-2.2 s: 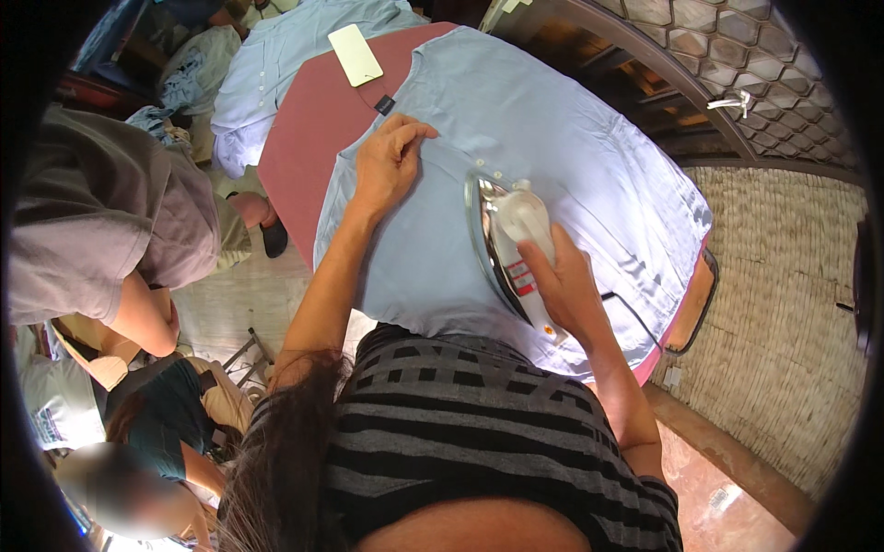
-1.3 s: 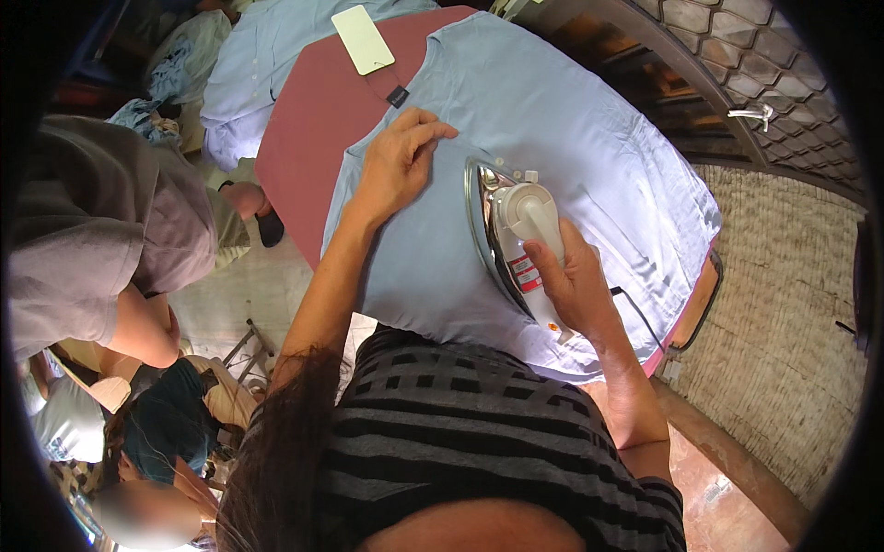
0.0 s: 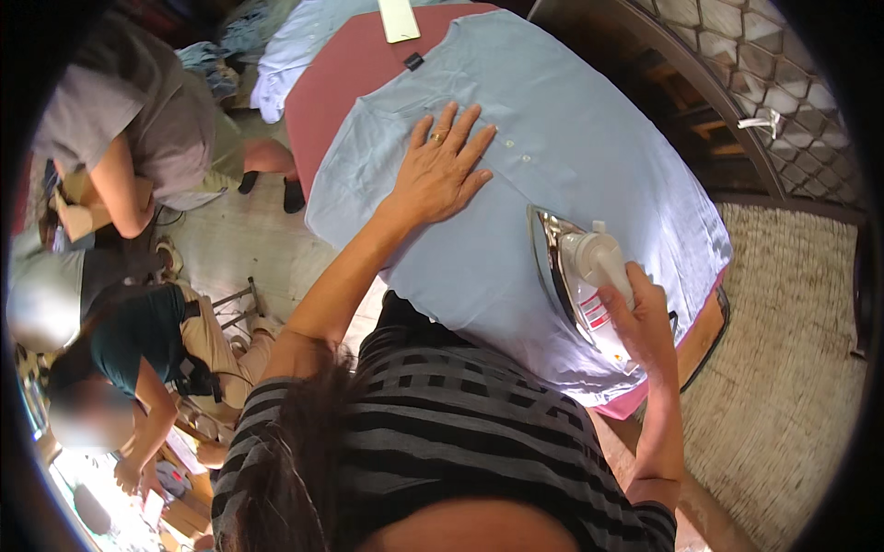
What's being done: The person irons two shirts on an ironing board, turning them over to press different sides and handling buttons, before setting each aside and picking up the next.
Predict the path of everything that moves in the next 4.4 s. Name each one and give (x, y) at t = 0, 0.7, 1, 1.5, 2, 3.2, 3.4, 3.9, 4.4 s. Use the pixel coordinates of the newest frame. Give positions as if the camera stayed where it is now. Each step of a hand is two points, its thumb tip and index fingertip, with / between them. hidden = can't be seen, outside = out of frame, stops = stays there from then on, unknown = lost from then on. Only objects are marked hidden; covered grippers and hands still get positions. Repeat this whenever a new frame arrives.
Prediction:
white steam iron: (586, 287) (436, 195) (395, 151) (373, 165) (397, 163) (424, 152) (420, 138) (379, 122) (369, 125)
light blue buttoned shirt with hang tag: (525, 193) (525, 193) (525, 193) (513, 204) (498, 220) (428, 134) (428, 134) (428, 134) (473, 189)
left hand: (473, 165)/(490, 129) (362, 112)/(345, 113) (338, 151)/(330, 157) (323, 182)/(323, 190) (323, 178)/(317, 180) (375, 99)/(364, 102) (369, 101)/(363, 103) (347, 160)/(337, 161) (334, 166)/(330, 169)
right hand: (597, 286)/(601, 277) (423, 159)/(455, 167) (373, 117)/(415, 120) (340, 129)/(378, 124) (351, 129)/(386, 123) (424, 121)/(453, 134) (417, 111)/(448, 123) (372, 94)/(408, 100) (352, 93)/(390, 99)

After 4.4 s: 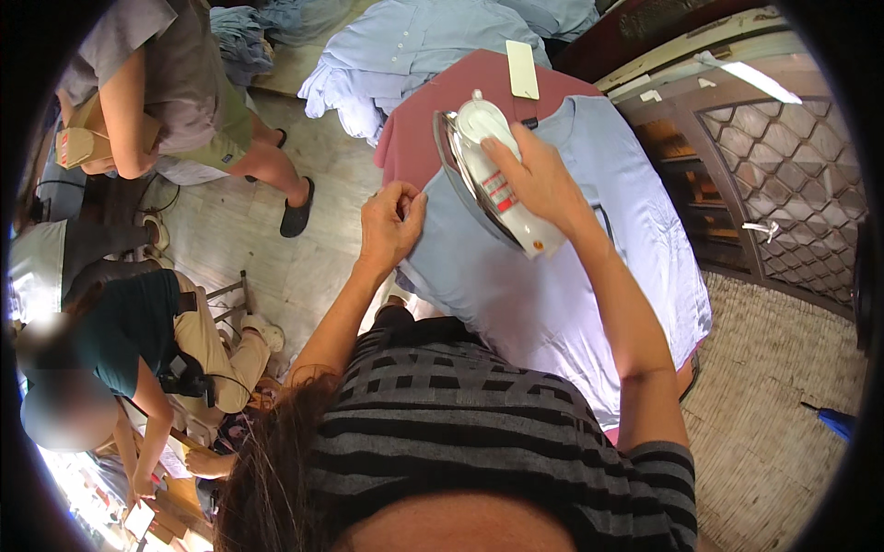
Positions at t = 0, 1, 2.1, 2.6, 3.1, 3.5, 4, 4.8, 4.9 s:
white steam iron: (490, 179) (543, 263) (629, 274) (634, 180) (629, 161) (628, 165) (617, 151) (613, 134) (608, 124)
light blue buttoned shirt with hang tag: (559, 258) (561, 250) (561, 250) (561, 250) (572, 234) (574, 231) (589, 228) stops
left hand: (422, 198)/(415, 199) (456, 185)/(460, 155) (538, 144)/(539, 121) (574, 99)/(552, 93) (565, 96)/(552, 89) (554, 90)/(547, 88) (579, 201)/(587, 181) (573, 248)/(586, 212) (573, 247)/(585, 211)
right hand: (490, 147)/(509, 158) (547, 250)/(555, 244) (648, 259)/(640, 263) (647, 152)/(642, 163) (640, 128)/(638, 142) (643, 142)/(637, 152) (626, 120)/(621, 129) (624, 100)/(627, 114) (617, 84)/(619, 101)

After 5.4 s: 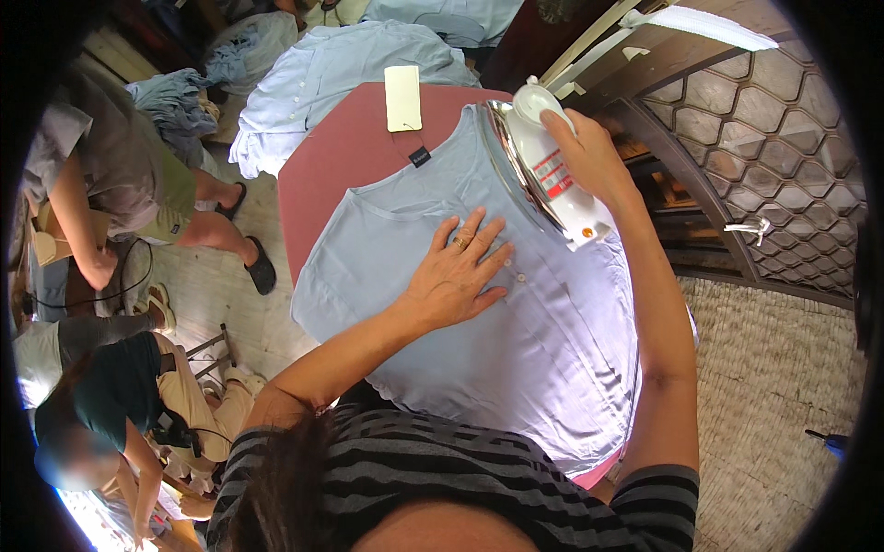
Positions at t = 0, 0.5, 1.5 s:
left hand: (502, 292)/(509, 249) (500, 291)/(510, 249) (449, 98)/(453, 89)
right hand: (545, 114)/(551, 130) (540, 101)/(546, 118) (544, 137)/(555, 152)

